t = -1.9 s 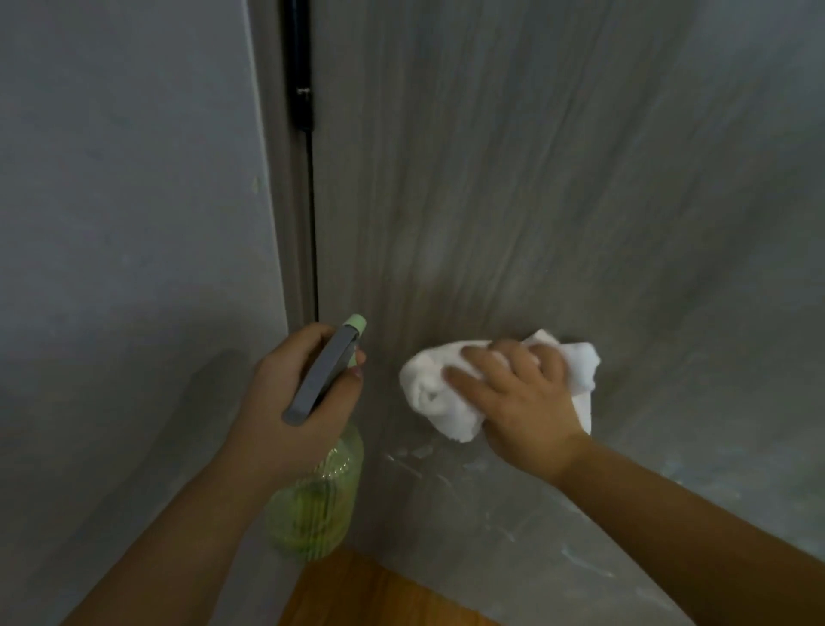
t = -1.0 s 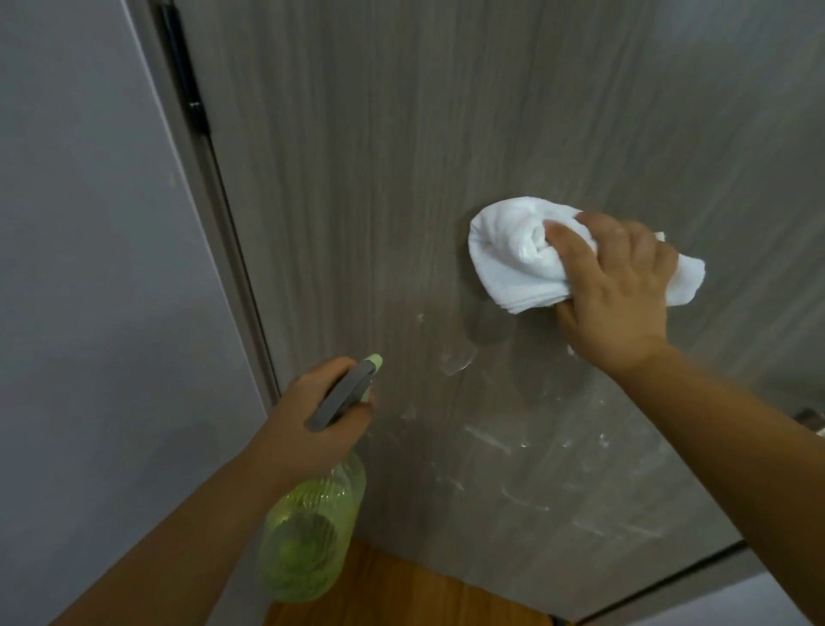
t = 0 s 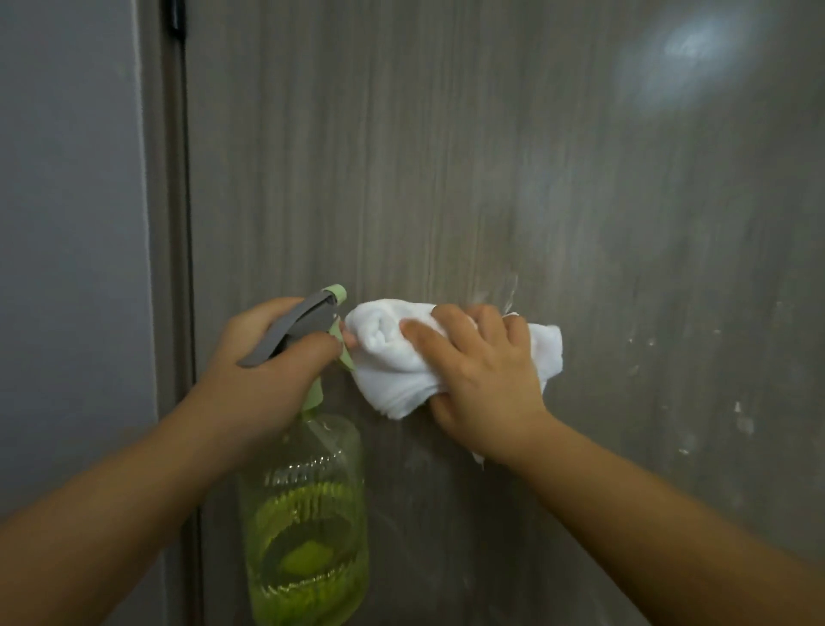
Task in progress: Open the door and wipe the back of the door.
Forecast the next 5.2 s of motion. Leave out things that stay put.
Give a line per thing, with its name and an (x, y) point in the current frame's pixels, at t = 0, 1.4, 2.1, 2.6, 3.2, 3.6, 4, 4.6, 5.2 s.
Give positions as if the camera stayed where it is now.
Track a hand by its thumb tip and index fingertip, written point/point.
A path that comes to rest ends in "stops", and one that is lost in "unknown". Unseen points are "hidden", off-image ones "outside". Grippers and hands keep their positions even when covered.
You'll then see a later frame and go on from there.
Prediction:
green spray bottle: (304, 480) (371, 567) (288, 605) (301, 596) (273, 582) (257, 597) outside outside outside
white cloth: (432, 351) (431, 424) (407, 474) (407, 456) (382, 467) (397, 492) (542, 366) (528, 362) (363, 467)
left hand: (341, 333)/(351, 322) (411, 385)/(394, 378) (351, 427)/(334, 403) (399, 404)/(362, 395) (315, 425)/(316, 374) (335, 454)/(346, 397) (324, 491)/(314, 472) (311, 522)/(306, 507) (224, 525)/(233, 506)
right hand: (429, 380)/(415, 330) (395, 384)/(411, 363) (435, 381)/(425, 372) (395, 361)/(381, 355) (349, 377)/(363, 362) (373, 413)/(358, 400) (535, 333)/(566, 321) (517, 348)/(565, 325) (322, 463)/(313, 451)

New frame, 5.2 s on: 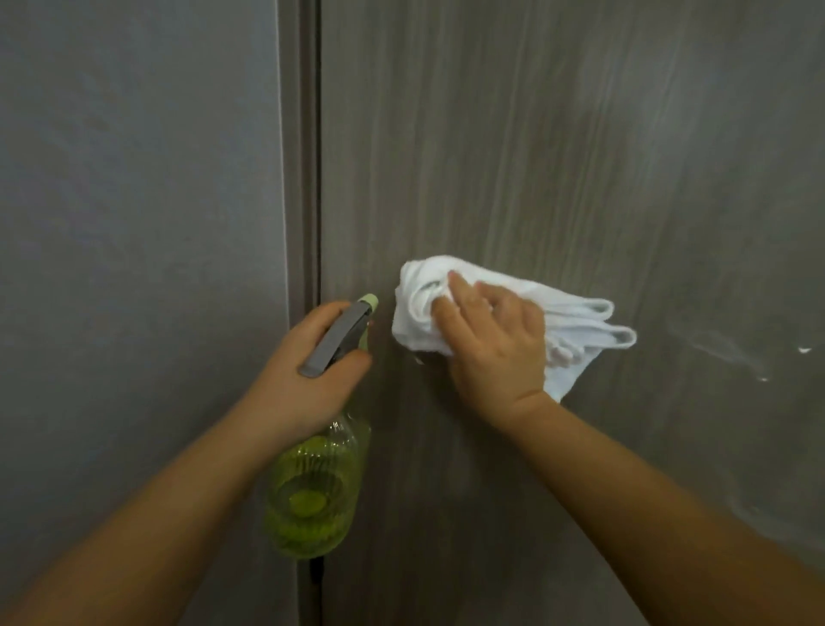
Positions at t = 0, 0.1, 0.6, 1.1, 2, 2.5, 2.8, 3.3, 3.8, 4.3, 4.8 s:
green spray bottle: (321, 454) (318, 454) (315, 476) (325, 455) (330, 514) (369, 545) (401, 533) (439, 476) (402, 479) (418, 480) (416, 496)
white cloth: (496, 316) (478, 353) (525, 236) (467, 344) (587, 309) (724, 265) (721, 271) (635, 251) (576, 429) (636, 230) (579, 422)
left hand: (369, 345)/(378, 329) (366, 348)/(378, 321) (359, 351)/(375, 322) (359, 343)/(373, 309) (403, 386)/(407, 397) (464, 438)/(459, 451) (482, 427)/(470, 439) (461, 349)/(480, 355) (423, 353)/(438, 359) (445, 357)/(465, 364) (446, 369)/(465, 379)
right hand: (452, 310)/(446, 295) (428, 355)/(424, 338) (490, 241)/(476, 209) (407, 363)/(394, 338) (584, 320)/(596, 275) (714, 248)/(750, 245) (715, 259)/(752, 236) (614, 267)/(630, 212) (536, 453)/(513, 423) (625, 247)/(618, 192) (538, 434)/(515, 408)

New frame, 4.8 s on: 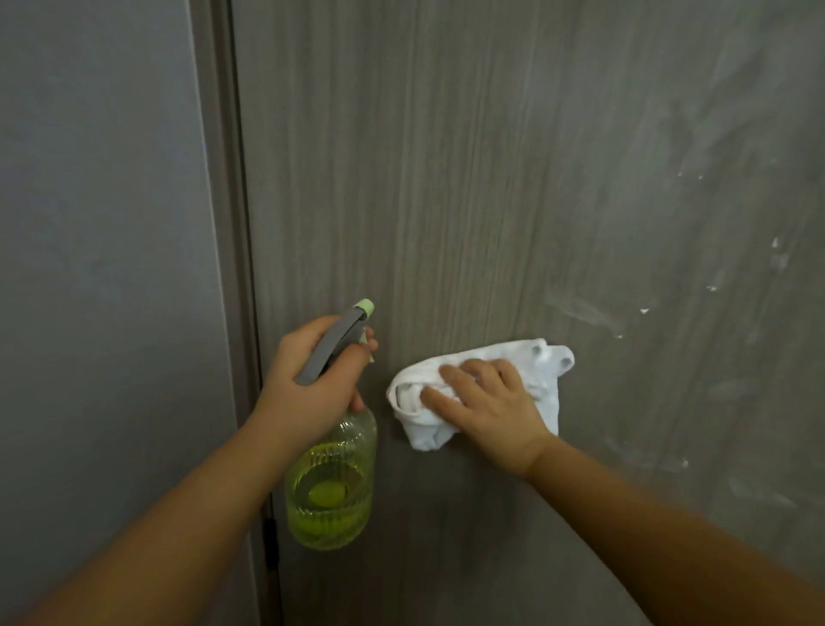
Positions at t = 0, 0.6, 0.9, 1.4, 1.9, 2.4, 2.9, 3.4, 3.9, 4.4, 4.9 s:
green spray bottle: (333, 449) (341, 459) (341, 477) (434, 486) (489, 451) (482, 407) (466, 404) (477, 386) (473, 407) (476, 420) (436, 397)
white cloth: (483, 385) (475, 331) (481, 372) (706, 291) (813, 272) (598, 291) (609, 320) (643, 241) (597, 298) (560, 295) (500, 298)
left hand: (357, 343)/(373, 349) (365, 345)/(383, 346) (382, 366)/(396, 363) (516, 378)/(507, 380) (561, 342)/(548, 348) (526, 294)/(528, 306) (508, 298)/(511, 305) (506, 283)/(509, 291) (547, 302)/(511, 294) (592, 314)/(543, 273) (460, 225)/(477, 225)
right hand: (451, 398)/(431, 377) (448, 347)/(429, 311) (440, 401)/(421, 370) (707, 286)/(723, 265) (815, 263)/outside (574, 314)/(588, 265) (596, 327)/(586, 296) (633, 268)/(649, 217) (593, 284)/(607, 263) (564, 197)/(562, 224) (477, 250)/(469, 281)

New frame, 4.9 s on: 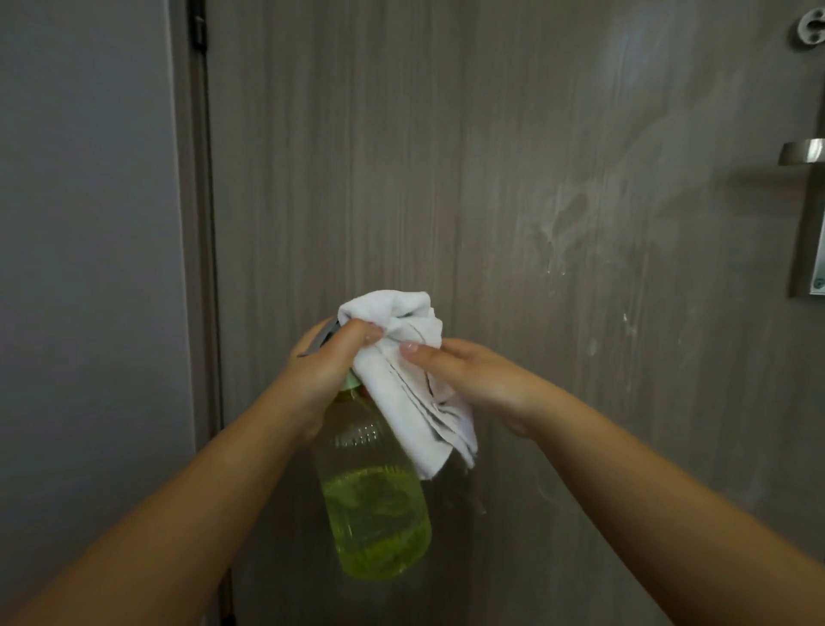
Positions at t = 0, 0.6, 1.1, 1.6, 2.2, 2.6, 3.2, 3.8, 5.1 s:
green spray bottle: (365, 458) (321, 462) (351, 457) (335, 449) (261, 435) (277, 431) (319, 478) (286, 514) (253, 477)
white cloth: (410, 377) (411, 399) (417, 403) (412, 403) (397, 358) (395, 442) (400, 450) (417, 479) (439, 422)
left hand: (379, 325)/(388, 326) (378, 372)/(392, 344) (382, 371)/(389, 354) (387, 371)/(397, 344) (363, 339)/(361, 334) (375, 355)/(343, 332) (339, 349)/(349, 361) (338, 400)/(346, 403) (341, 399)/(345, 372)
right hand: (385, 345)/(391, 363) (389, 358)/(389, 370) (415, 375)/(408, 386) (419, 367)/(400, 378) (420, 317)/(430, 308) (391, 352)/(389, 352) (397, 392)/(370, 381) (407, 361)/(404, 387) (431, 365)/(426, 359)

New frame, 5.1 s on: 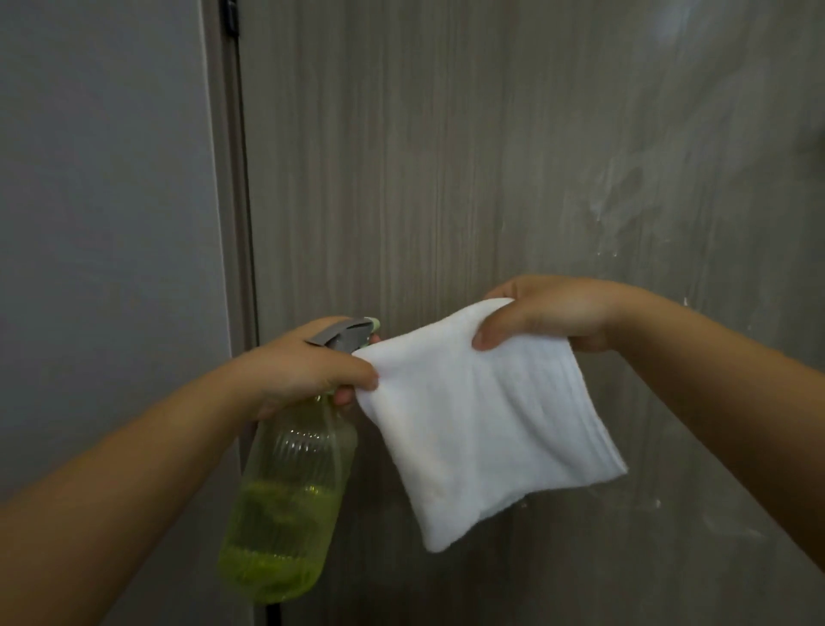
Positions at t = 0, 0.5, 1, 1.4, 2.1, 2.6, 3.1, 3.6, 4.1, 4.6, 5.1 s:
green spray bottle: (297, 465) (335, 445) (344, 478) (337, 476) (444, 448) (543, 395) (544, 373) (517, 364) (515, 368) (511, 383) (507, 375)
white cloth: (483, 413) (485, 391) (452, 432) (439, 419) (604, 409) (754, 317) (747, 276) (665, 256) (649, 277) (692, 247) (624, 280)
left hand: (382, 388)/(384, 360) (419, 343)/(397, 331) (436, 387)/(435, 365) (388, 363)/(374, 384) (494, 369)/(500, 336) (594, 331)/(588, 312) (567, 291)/(577, 278) (540, 284)/(551, 259) (526, 289)/(549, 266) (547, 302)/(561, 280) (535, 302)/(538, 285)
right hand: (475, 353)/(468, 347) (470, 315)/(468, 325) (460, 375)/(424, 341) (404, 330)/(384, 348) (598, 327)/(590, 314) (768, 270)/(779, 259) (760, 240)/(816, 206) (612, 270)/(608, 236) (595, 292)/(611, 247) (654, 261)/(657, 214) (585, 303)/(573, 261)

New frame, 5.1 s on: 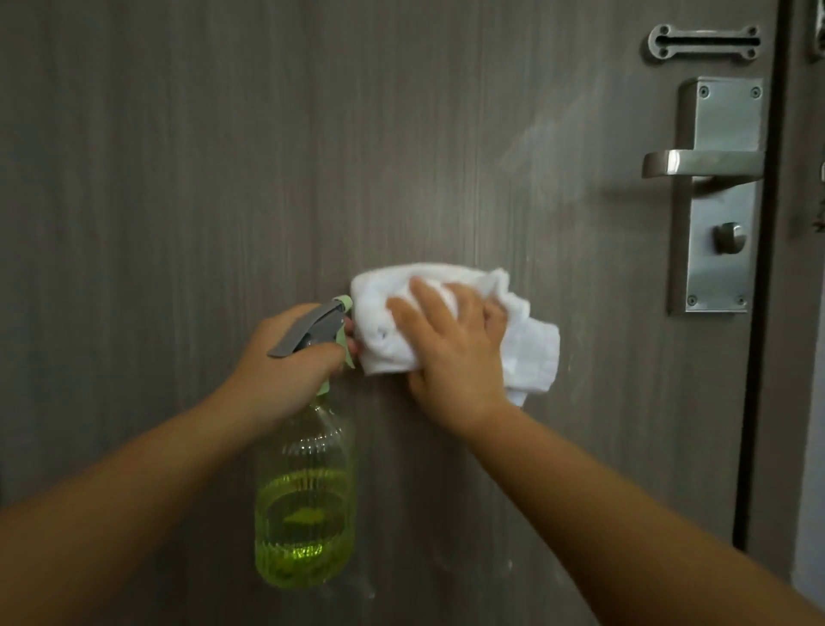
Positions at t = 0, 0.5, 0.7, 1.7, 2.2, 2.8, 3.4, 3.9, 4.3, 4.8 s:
green spray bottle: (305, 454) (333, 498) (378, 493) (432, 420) (423, 451) (426, 441) (421, 462) (413, 476) (360, 536) outside
white cloth: (451, 325) (571, 349) (660, 356) (562, 367) (578, 334) (559, 323) (586, 318) (586, 358) (564, 413) (550, 444)
left hand: (337, 361)/(353, 336) (411, 389)/(419, 368) (464, 397)/(461, 392) (467, 328)/(471, 316) (472, 355)/(479, 337) (457, 347)/(468, 344) (475, 360)/(471, 354) (462, 377)/(459, 368) (409, 424)/(422, 404) (303, 589)/(321, 550)
right hand: (414, 352)/(399, 306) (573, 353)/(568, 324) (662, 324)/(667, 299) (521, 388)/(524, 335) (549, 352)/(553, 294) (534, 349)/(524, 291) (565, 344)/(556, 286) (570, 378)/(576, 324) (570, 434)/(561, 429) (534, 429)/(531, 401)

